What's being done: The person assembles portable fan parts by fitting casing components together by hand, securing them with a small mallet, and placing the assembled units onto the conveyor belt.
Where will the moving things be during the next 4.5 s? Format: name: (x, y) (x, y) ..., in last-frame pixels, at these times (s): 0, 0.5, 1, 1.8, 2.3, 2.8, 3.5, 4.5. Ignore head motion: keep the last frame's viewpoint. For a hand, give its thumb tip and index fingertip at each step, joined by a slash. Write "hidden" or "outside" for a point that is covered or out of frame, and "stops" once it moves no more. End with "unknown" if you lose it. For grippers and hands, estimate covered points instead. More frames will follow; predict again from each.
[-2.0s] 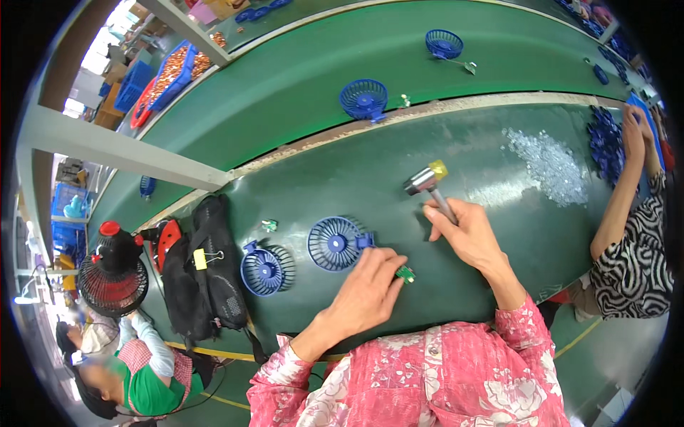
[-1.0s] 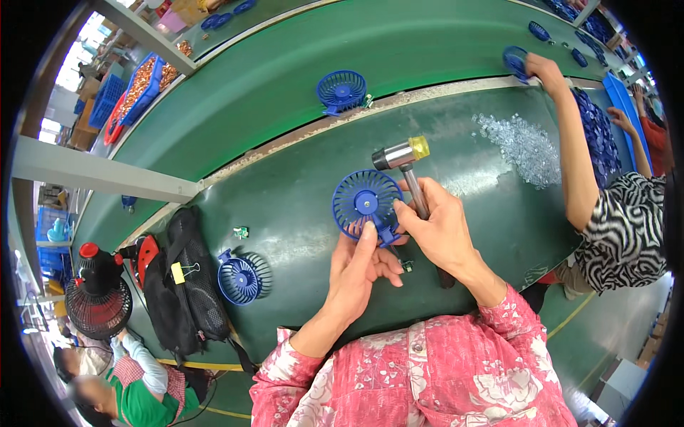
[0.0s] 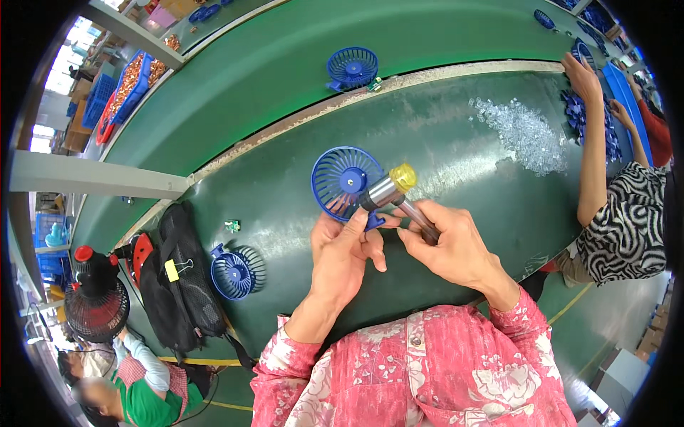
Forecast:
small mallet with yellow tip: (418, 217) (408, 230) (408, 236) (453, 177) (480, 124) (496, 107) (435, 200) (433, 202)
blue fan casing with wired circuit board: (349, 184) (351, 190) (361, 207) (367, 221) (352, 242) (346, 252) (382, 248) (378, 232)
left hand: (360, 207)/(374, 198) (367, 220)/(372, 211) (367, 211)/(387, 229) (399, 244)/(396, 223) (397, 256)/(393, 233) (409, 253)/(390, 216) (401, 263)/(379, 213) (394, 250)/(364, 195)
right hand: (405, 236)/(402, 217) (404, 240)/(403, 228) (403, 235)/(399, 222) (452, 197)/(450, 173) (475, 132)/(480, 127) (486, 114)/(493, 114) (420, 198)/(410, 209) (409, 213)/(407, 205)

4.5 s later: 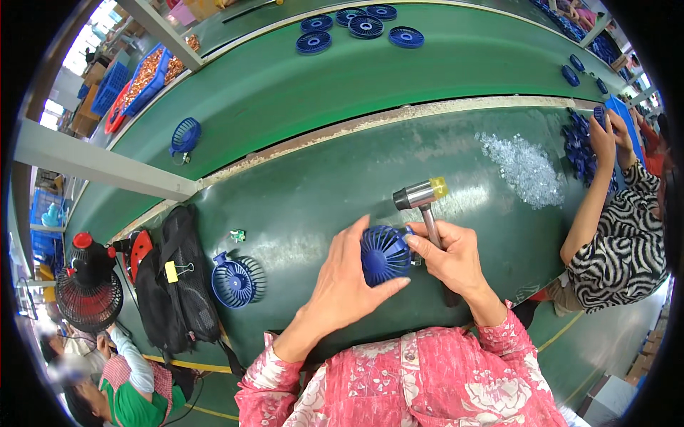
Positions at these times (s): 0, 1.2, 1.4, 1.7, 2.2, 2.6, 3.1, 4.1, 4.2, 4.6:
small mallet with yellow tip: (433, 231) (399, 265) (404, 262) (436, 225) (422, 216) (415, 210) (421, 251) (421, 256) (422, 254) (417, 252)
blue fan casing with wired circuit board: (384, 256) (321, 104) (321, 104) (321, 104) (321, 104) (321, 104) (321, 104) hidden hidden hidden
blue fan casing with wired circuit board: (234, 283) (316, 274) (359, 263) (385, 234) (371, 225) (366, 222) (355, 220) (364, 219) (363, 220) (371, 215)
left hand: (393, 274)/(369, 220) (294, 269)/(301, 269) (318, 245)/(341, 246) (322, 252)/(333, 240) (369, 246)/(388, 241) (373, 242)/(386, 240) (367, 243)/(380, 239) (369, 240)/(383, 238) (371, 242)/(385, 239) (381, 249)/(383, 235)
right hand: (409, 239)/(408, 232) (376, 284)/(375, 256) (379, 288)/(389, 254) (414, 232)/(408, 224) (399, 215)/(396, 218) (390, 219)/(399, 219) (397, 270)/(400, 251) (399, 266)/(407, 260) (404, 270)/(409, 261) (414, 266)/(411, 255)

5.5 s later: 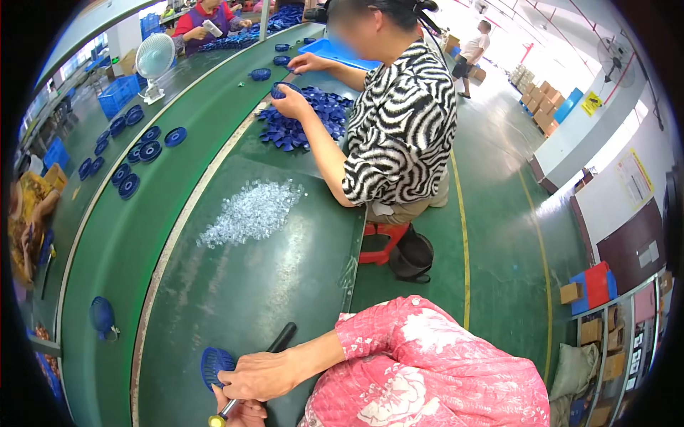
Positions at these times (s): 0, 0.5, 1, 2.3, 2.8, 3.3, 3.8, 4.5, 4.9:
small mallet with yellow tip: (252, 374) (214, 333) (237, 326) (244, 252) (245, 337) (305, 385) (271, 374) (243, 369) (230, 356)
blue fan casing with wired circuit board: (219, 368) (219, 373) (215, 370) (220, 382) (242, 396) outside (270, 414) (255, 410) (241, 402)
left hand: (215, 391)/(232, 388) (249, 388)/(228, 379) (251, 378)/(233, 366) (238, 389)/(208, 384) (263, 395)/(216, 385) (328, 424)/(275, 423) (294, 412)/(246, 402) (274, 408)/(226, 397) (265, 404)/(214, 387)
right hand: (248, 396)/(240, 390) (218, 354)/(227, 349) (239, 339)/(223, 324) (240, 260)/(244, 253) (228, 351)/(232, 353) (286, 406)/(298, 406) (255, 392)/(261, 397) (233, 381)/(237, 388) (222, 372)/(224, 379)

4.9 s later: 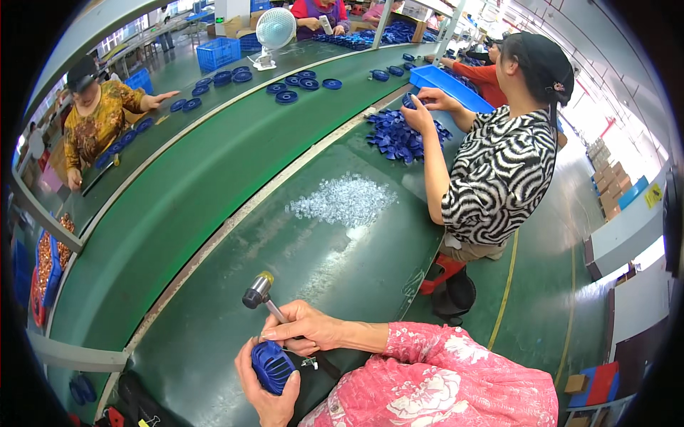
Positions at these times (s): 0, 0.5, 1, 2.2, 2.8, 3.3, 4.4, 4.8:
small mallet with yellow tip: (284, 320) (288, 321) (299, 311) (335, 275) (305, 267) (317, 269) (264, 300) (275, 288)
blue fan casing with wired circuit board: (274, 367) (289, 353) (300, 344) (198, 232) stops
blue fan casing with wired circuit board: hidden hidden (86, 381) (86, 381) (86, 381) (86, 381) (159, 351) (214, 333)
left hand: (296, 376)/(251, 344) (299, 362)/(255, 334) (299, 358)/(251, 333) (198, 326)/(176, 314) (196, 332)/(181, 325) (147, 317)/(130, 310) (200, 311)/(192, 306) (199, 338)/(197, 325)
right hand: (270, 332)/(267, 340) (281, 340)/(275, 329) (288, 335)/(282, 328) (310, 267)/(299, 275) (286, 251)/(285, 266) (297, 258)/(296, 272) (248, 319)/(249, 305) (262, 305)/(261, 301)

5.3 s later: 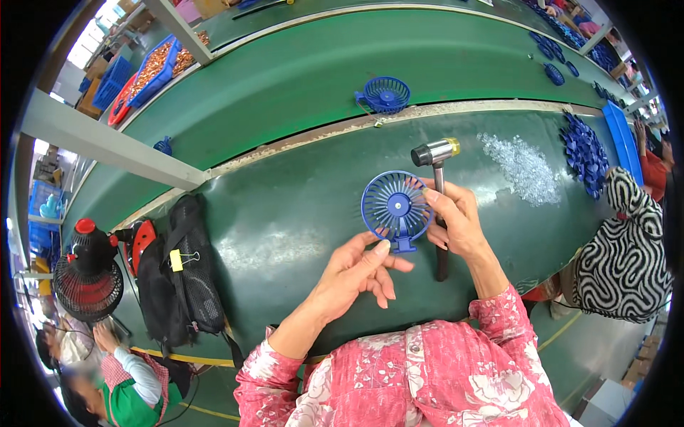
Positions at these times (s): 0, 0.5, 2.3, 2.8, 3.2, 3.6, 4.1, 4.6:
small mallet with yellow tip: (439, 197) (433, 196) (424, 233) (409, 259) (427, 230) (420, 211) (443, 232) (515, 183)
blue fan casing with wired circuit board: (397, 206) (395, 206) (371, 200) (378, 208) (380, 220) (387, 234) (389, 236) (391, 245)
left hand: (380, 242)/(391, 235) (392, 226)/(416, 234) (375, 228)/(381, 220) (379, 238)/(385, 238) (375, 246)/(384, 251) (388, 262)/(395, 239) (385, 266)/(392, 244) (380, 266)/(381, 247)
right hand: (427, 190)/(410, 186) (420, 191)/(403, 184) (417, 251)/(416, 243) (404, 263)/(399, 250) (403, 237)/(405, 233) (412, 217)/(425, 221) (440, 235)/(443, 225) (510, 184)/(511, 185)

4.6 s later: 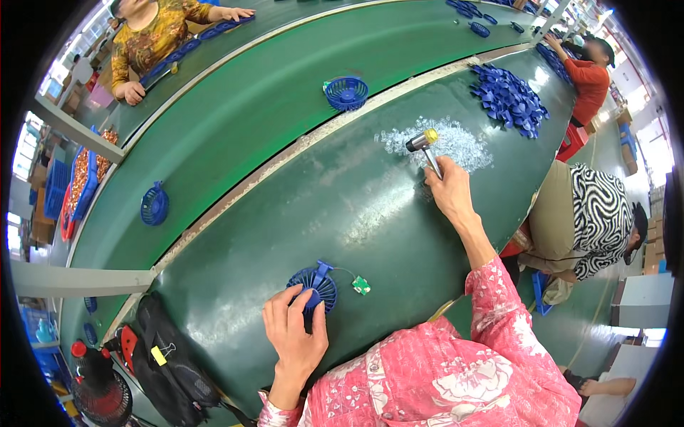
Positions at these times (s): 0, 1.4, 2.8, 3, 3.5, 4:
small mallet with yellow tip: (435, 165) (359, 243) (375, 222) (388, 216) (334, 238) (324, 303)
blue fan casing with wired circuit board: (313, 291) (314, 302) (286, 221) (239, 148) (254, 128) (254, 128)
left hand: (319, 307)/(310, 293) (344, 306)/(308, 271) (299, 232)/(282, 214) (289, 193)/(268, 165) (271, 285)/(251, 267) outside
right hand: (429, 170)/(432, 169) (342, 249)/(342, 257) (356, 225)/(354, 218) (373, 214)/(370, 206) (344, 250)/(336, 231) (472, 274)/(505, 221)

